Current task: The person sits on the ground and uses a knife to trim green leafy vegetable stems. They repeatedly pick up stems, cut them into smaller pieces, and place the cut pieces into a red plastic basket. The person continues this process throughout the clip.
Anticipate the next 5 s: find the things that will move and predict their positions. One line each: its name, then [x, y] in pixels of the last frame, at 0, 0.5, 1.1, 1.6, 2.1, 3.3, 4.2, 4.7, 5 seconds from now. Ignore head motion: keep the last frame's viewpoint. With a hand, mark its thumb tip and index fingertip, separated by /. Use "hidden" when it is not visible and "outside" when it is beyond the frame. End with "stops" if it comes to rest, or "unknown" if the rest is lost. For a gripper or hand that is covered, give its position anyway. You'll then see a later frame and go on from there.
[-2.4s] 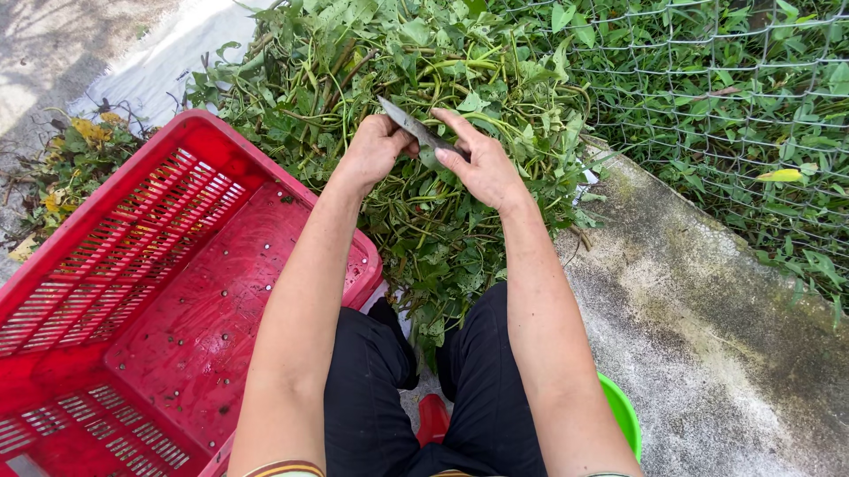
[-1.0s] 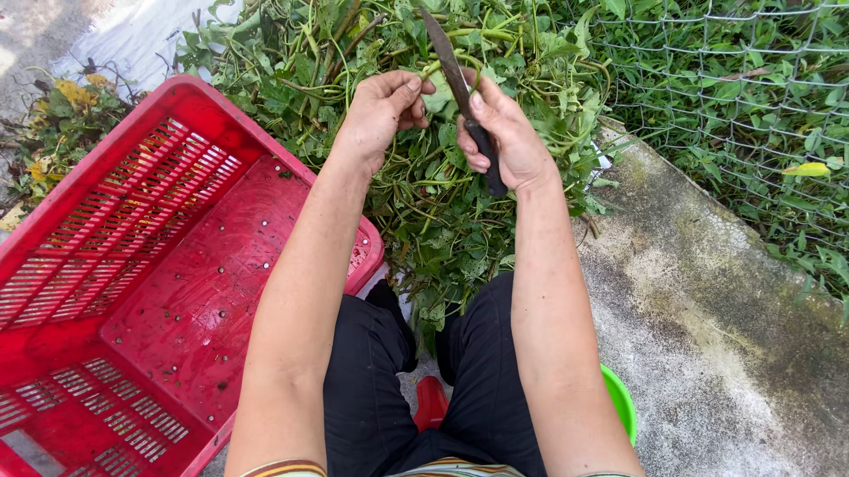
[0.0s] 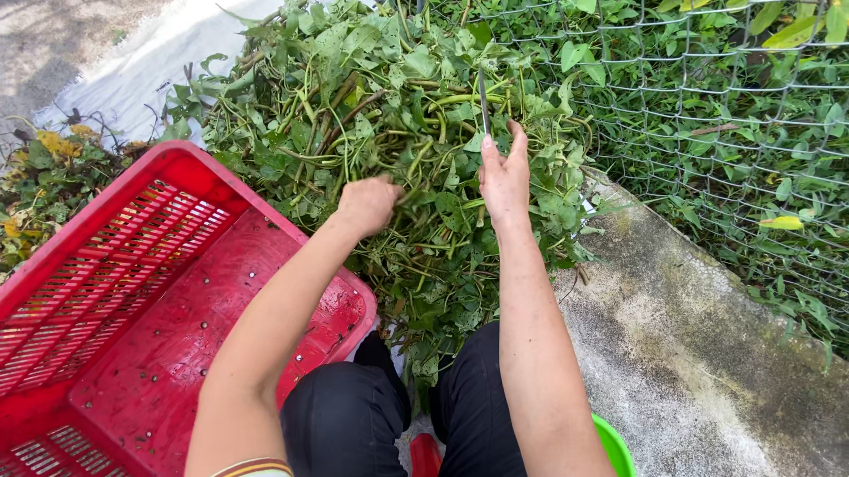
knife with black handle: [486, 119] [479, 153] [398, 167] [471, 117] [452, 123] [441, 118] [474, 117] [419, 146] [397, 152]
curved brownish leafy stem: [409, 193] [388, 139] [399, 165] hidden hidden hidden hidden hidden hidden
thin stem with holey leaves: hidden hidden hidden hidden [393, 193] [419, 150] hidden hidden hidden
branched green leafy stem: hidden hidden hidden hidden hidden hidden [373, 145] [390, 168] [392, 156]
left hand: [381, 205]/[395, 199] [351, 145]/[363, 148] [394, 174]/[404, 164] [398, 183]/[385, 140] [380, 201]/[382, 183] [428, 165]/[426, 184] [359, 130]/[369, 134] [392, 149]/[400, 159] [385, 131]/[397, 135]
right hand: [485, 141]/[510, 122] [478, 134]/[480, 110] [414, 185]/[411, 164] [477, 141]/[516, 111] [455, 143]/[490, 110] [445, 136]/[463, 131] [475, 131]/[479, 115] [425, 165]/[419, 135] [407, 173]/[429, 120]

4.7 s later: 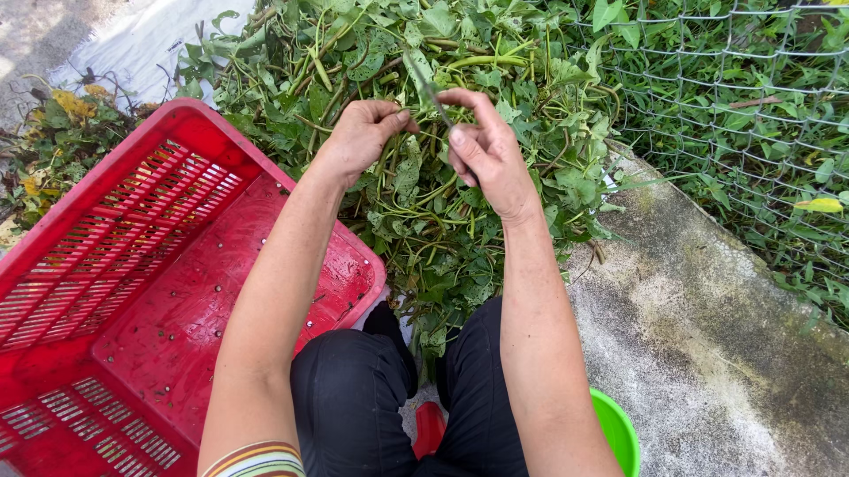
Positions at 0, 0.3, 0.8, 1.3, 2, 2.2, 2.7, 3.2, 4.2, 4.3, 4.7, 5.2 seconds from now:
knife with black handle: [440, 111] [417, 118] [425, 118] [473, 91] [428, 118] [447, 114] [449, 114] [528, 88] [512, 90] [507, 88] [468, 104] [421, 115]
green stem with drooping leaves: hidden hidden hidden [412, 171] [415, 150] [435, 131] [451, 119] hidden hidden hidden hidden hidden
green stem with broad leaves: hidden hidden hidden hidden hidden hidden hidden hidden [413, 105] [408, 106] [422, 82] [422, 102]
left hand: [411, 115]/[420, 126] [405, 96]/[417, 100] [412, 102]/[415, 112] [432, 202]/[422, 197] [435, 134]/[442, 110] [409, 129]/[402, 99] [437, 124]/[434, 107] [441, 151]/[459, 127] [401, 144]/[409, 141] [378, 158]/[378, 154] [388, 105]/[386, 97] [406, 97]/[404, 91]
right hand: [446, 131]/[442, 99] [427, 141]/[452, 84] [437, 140]/[450, 124] [477, 113]/[526, 80] [439, 142]/[452, 92] [461, 134]/[478, 118] [463, 138]/[471, 124] [528, 102]/[579, 80] [512, 111]/[541, 90] [509, 108]/[534, 89] [472, 117]/[470, 98] [431, 134]/[434, 127]

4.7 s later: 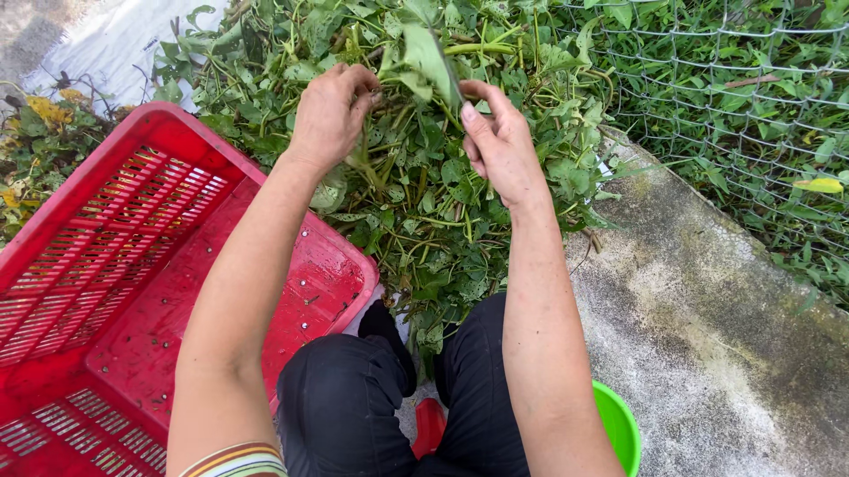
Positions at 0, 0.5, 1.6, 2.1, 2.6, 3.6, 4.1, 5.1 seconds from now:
knife with black handle: [456, 93] [409, 106] [460, 83] [439, 92] [494, 76] [509, 77] [509, 74] [477, 98]
green stem with broad leaves: [409, 72] [409, 93] hidden hidden hidden hidden hidden hidden
brown-green vine stem: hidden hidden [411, 118] [431, 131] hidden hidden hidden hidden
slender green leafy sprig: hidden hidden hidden hidden hidden hidden [481, 126] [440, 105]
left hand: [374, 96]/[372, 89] [392, 88]/[391, 82] [416, 137]/[403, 133] [435, 117]/[440, 122] [356, 116]/[348, 70] [309, 126]/[313, 79] [477, 186]/[477, 175] [414, 103]/[416, 104]
right hand: [461, 107]/[458, 87] [419, 126]/[423, 118] [467, 103]/[504, 72] [445, 113]/[446, 72] [496, 93]/[513, 94] [508, 95]/[543, 72] [508, 96]/[541, 70] [488, 105]/[470, 73]

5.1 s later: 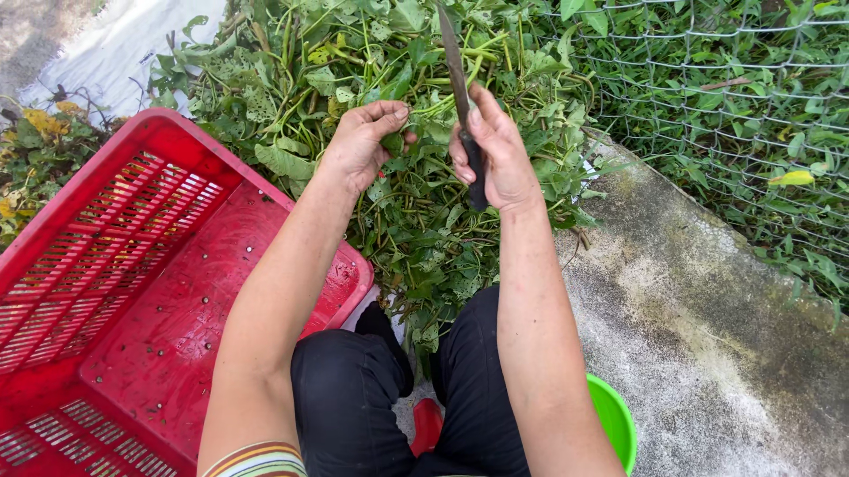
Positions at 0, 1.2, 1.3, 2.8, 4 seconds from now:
knife with black handle: [462, 103] [466, 77] [469, 86] [480, 93] [431, 142]
slender green leafy sprig: [427, 111] [513, 97] [557, 96] hidden hidden
left hand: [403, 111]/[405, 112] [425, 170]/[432, 162] [437, 183]/[430, 139] [373, 102]/[368, 96] [363, 84]/[361, 84]
right hand: [472, 109]/[455, 81] [464, 105]/[474, 106] [471, 102]/[519, 67] [480, 95]/[471, 71] [431, 139]/[425, 136]

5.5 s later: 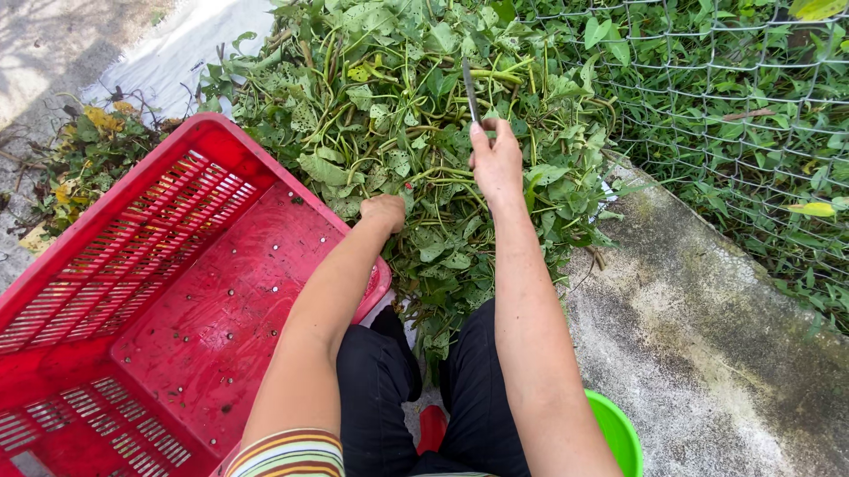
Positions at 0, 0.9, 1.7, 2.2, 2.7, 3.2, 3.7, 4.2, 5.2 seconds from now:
knife with black handle: [475, 113] [420, 134] [467, 115] [469, 127] [431, 143] [467, 128] [515, 120] [490, 116] [405, 138]
short leafy sprig: [401, 201] [415, 154] hidden hidden hidden hidden hidden hidden hidden
thin stem with small leaves: hidden hidden [404, 148] [422, 139] [416, 130] [404, 137] hidden hidden hidden
light green leafy shoot: hidden hidden hidden hidden hidden hidden [448, 139] [430, 120] [407, 115]
left hand: [392, 220]/[394, 212] [413, 152]/[414, 150] [411, 181]/[410, 178] [423, 132]/[422, 126] [401, 114]/[396, 107] [404, 164]/[410, 149] [417, 130]/[417, 108] [401, 138]/[396, 130] [393, 127]/[397, 119]
right hand: [473, 128]/[477, 130] [432, 157]/[441, 114] [474, 136]/[515, 94] [469, 125]/[463, 106] [438, 138]/[425, 136] [474, 118]/[467, 129] [539, 118]/[489, 125] [484, 119]/[487, 80] [415, 155]/[426, 113]

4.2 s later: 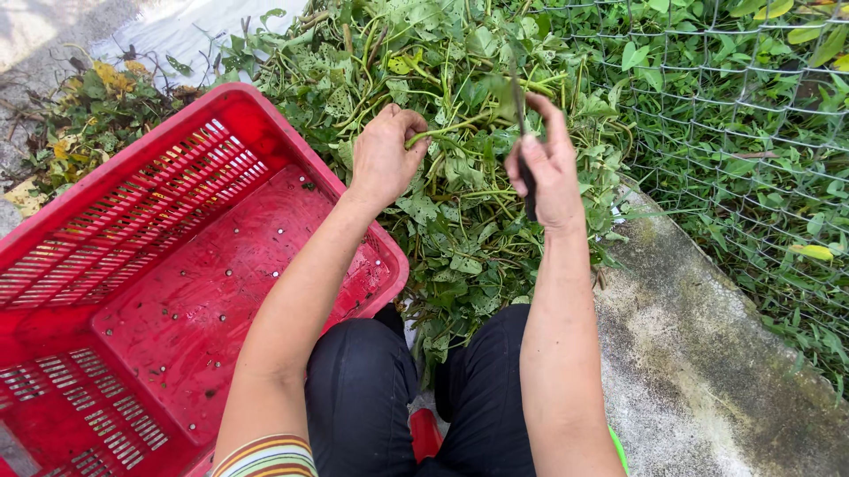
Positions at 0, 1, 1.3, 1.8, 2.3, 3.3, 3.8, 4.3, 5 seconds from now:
knife with black handle: [521, 130] [431, 141] [421, 149] [431, 146] [520, 171] [607, 202] [610, 206] [594, 207] [538, 187]
light green leafy shoot: [454, 126] [430, 118] [439, 111] [429, 110] [437, 139] hidden hidden hidden hidden
large clump of leafy vines: hidden hidden hidden hidden [410, 105] [374, 97] [357, 137] hidden hidden
handful of thick leafy stems: hidden hidden hidden hidden hidden [514, 153] [514, 153] [485, 135] [448, 115]
left hand: [425, 141]/[421, 132] [414, 128]/[419, 121] [408, 135]/[412, 131] [418, 144]/[417, 137] [432, 194]/[423, 169] [376, 172]/[384, 162] [486, 241]/[524, 224] [423, 164]/[434, 123] [378, 111]/[377, 79]
right hand: [517, 132]/[521, 95] [439, 158]/[454, 119] [431, 170]/[449, 145] [438, 165]/[446, 149] [530, 151]/[534, 146] [629, 195]/[613, 189] [621, 200]/[609, 193] [605, 199]/[593, 194] [540, 186]/[537, 181]

